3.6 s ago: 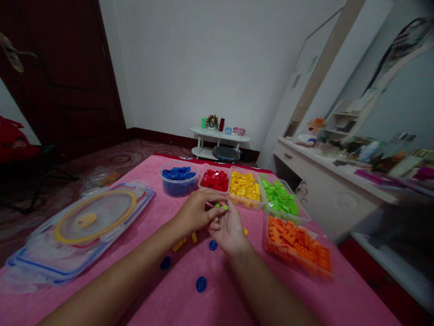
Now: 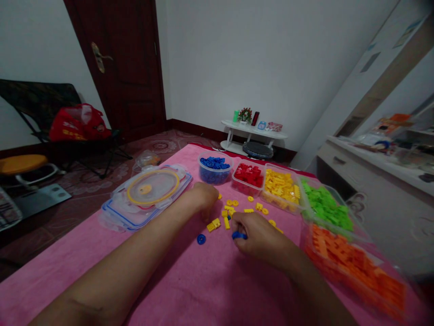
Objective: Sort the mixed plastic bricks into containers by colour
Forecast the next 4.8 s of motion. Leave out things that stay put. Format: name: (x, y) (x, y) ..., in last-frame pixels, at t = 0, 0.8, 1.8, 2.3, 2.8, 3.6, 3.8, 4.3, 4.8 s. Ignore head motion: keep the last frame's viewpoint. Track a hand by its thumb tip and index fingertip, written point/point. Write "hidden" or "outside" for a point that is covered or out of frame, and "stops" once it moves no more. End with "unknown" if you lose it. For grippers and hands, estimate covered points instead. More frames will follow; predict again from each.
round blue piece: (201, 239) (201, 239) (216, 234) (215, 215) hidden hidden hidden hidden hidden
handful of yellow bricks: (231, 211) (231, 211) (231, 211) (231, 211) (231, 211) (231, 211) (248, 204) (253, 226) (253, 226)
left hand: (215, 220)/(211, 208) (235, 190)/(226, 194) (227, 219)/(237, 226) (227, 196)/(230, 201) (241, 148)/(241, 152) (248, 206)/(248, 203) (252, 194)/(249, 187) (255, 219)/(257, 213) (248, 231)/(255, 228)
right hand: (241, 239)/(236, 237) (235, 215)/(229, 211) (232, 204)/(229, 203) (245, 196)/(238, 200) (276, 185)/(270, 184) (252, 200)/(248, 196) (244, 204)/(240, 192) (279, 181)/(288, 169) (269, 223)/(264, 220)

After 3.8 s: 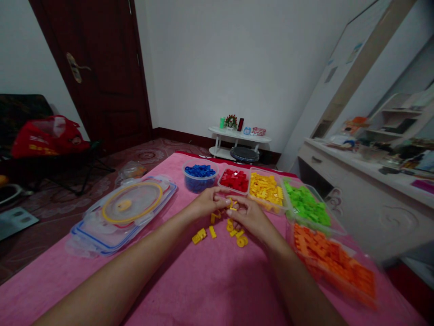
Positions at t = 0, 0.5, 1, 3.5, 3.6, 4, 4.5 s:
handful of yellow bricks: (232, 210) (238, 233) (238, 233) (223, 218) (219, 217) (218, 216) (220, 218)
left hand: (234, 201)/(233, 193) (240, 225)/(241, 218) (234, 238)/(241, 234) (219, 219)/(225, 215) (216, 217)/(224, 215) (213, 219)/(217, 216) (214, 214)/(218, 212)
right hand: (227, 211)/(224, 199) (260, 185)/(268, 172) (254, 227)/(250, 224) (233, 217)/(230, 213) (234, 211)/(231, 207) (239, 208)/(239, 206) (225, 222)/(220, 217)

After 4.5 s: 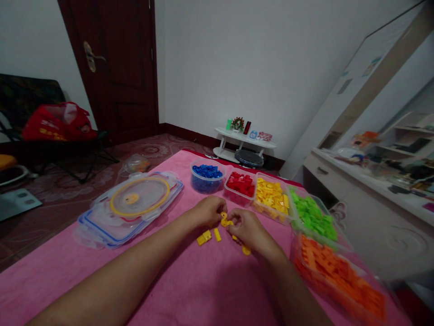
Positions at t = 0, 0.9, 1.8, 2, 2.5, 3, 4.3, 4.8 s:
handful of yellow bricks: (227, 222) (240, 217) hidden hidden hidden (258, 224) hidden hidden
left hand: (220, 217)/(224, 215) (239, 208)/(252, 211) (206, 226)/(208, 218) (207, 221)/(208, 217) (214, 229)/(211, 219) (223, 207)/(221, 205) (257, 229)/(267, 231) (214, 207)/(218, 198)
right hand: (230, 226)/(226, 220) (241, 202)/(235, 206) (257, 223)/(255, 219) (264, 241)/(262, 236) (248, 250)/(246, 245) (264, 216)/(256, 214) unknown

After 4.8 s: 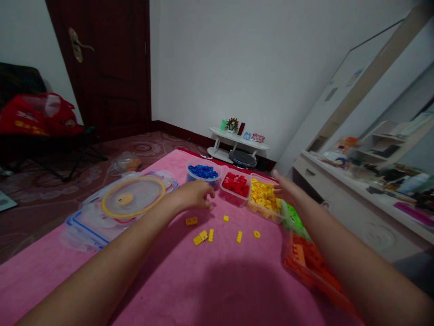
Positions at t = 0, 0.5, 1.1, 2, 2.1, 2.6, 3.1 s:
handful of flat yellow bricks: (201, 237) (201, 237) (218, 228) (223, 222) (231, 208) (239, 229) hidden
left hand: (210, 207)/(214, 198) (197, 249)/(203, 231) (214, 237)/(217, 229) (219, 229)/(226, 226) (228, 213)/(233, 209) (231, 215)/(237, 210) (198, 242)/(202, 233)
right hand: (272, 168)/(269, 172) (232, 226)/(230, 224) (258, 226)/(254, 226) (244, 208)/(242, 208) (243, 206)/(234, 210) (241, 209)/(235, 213) (286, 169)/(274, 175)

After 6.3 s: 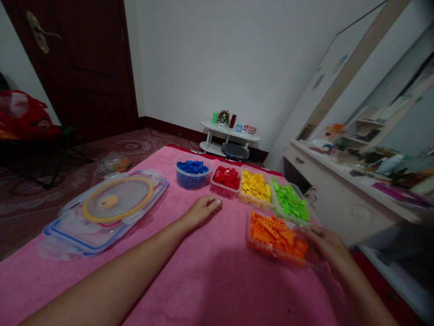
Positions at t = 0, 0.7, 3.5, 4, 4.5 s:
round yellow-rimmed lid: (119, 198) (119, 198) (194, 199) (196, 211) (196, 211)
left hand: (223, 201)/(223, 207) (221, 207)/(224, 206) (176, 186)/(168, 189) (131, 213)/(138, 191) unknown
right hand: (299, 227)/(298, 233) (306, 223)/(304, 215) (239, 262)/(233, 246) unknown

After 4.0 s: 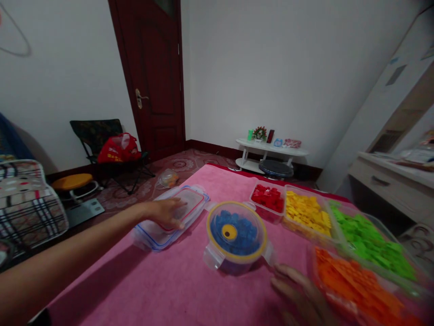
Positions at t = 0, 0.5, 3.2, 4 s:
small clear rectangular lid: (186, 201) hidden (238, 182) (237, 180)
small tub of red bricks: (268, 200) (268, 200) (238, 188) (238, 185)

